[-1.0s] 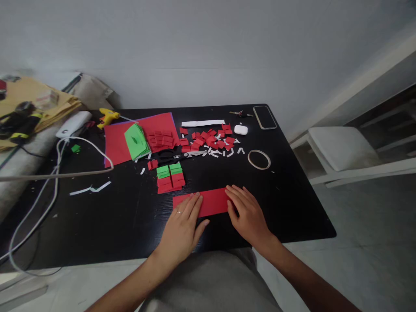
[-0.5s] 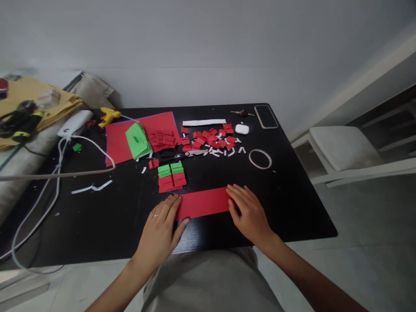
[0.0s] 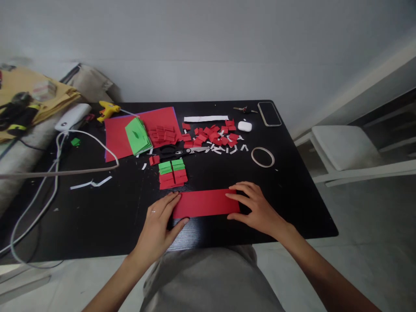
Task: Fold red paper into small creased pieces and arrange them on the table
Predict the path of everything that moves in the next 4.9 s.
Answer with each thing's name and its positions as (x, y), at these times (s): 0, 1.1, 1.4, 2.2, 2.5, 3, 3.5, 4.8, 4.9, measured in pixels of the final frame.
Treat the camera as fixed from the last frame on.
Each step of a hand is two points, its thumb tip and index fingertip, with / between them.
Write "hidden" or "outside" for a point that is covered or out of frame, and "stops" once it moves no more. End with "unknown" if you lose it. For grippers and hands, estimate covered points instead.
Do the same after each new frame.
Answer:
green and red folded paper panel: (172, 173) (150, 181) (142, 184) (193, 206) (193, 206) (195, 207) (195, 208) (194, 192) (188, 177)
red folded paper panel: hidden (171, 175) (169, 177) (223, 180) (222, 200) (220, 202) (220, 202) (218, 185) (217, 171)
right hand: (228, 216)/(226, 196) (197, 189)/(191, 183) (172, 192)/(167, 177) (228, 189)/(215, 168) (227, 209)/(213, 193) (220, 216)/(213, 202) (220, 218)/(214, 202) (218, 186)/(213, 180) (219, 173)/(216, 167)

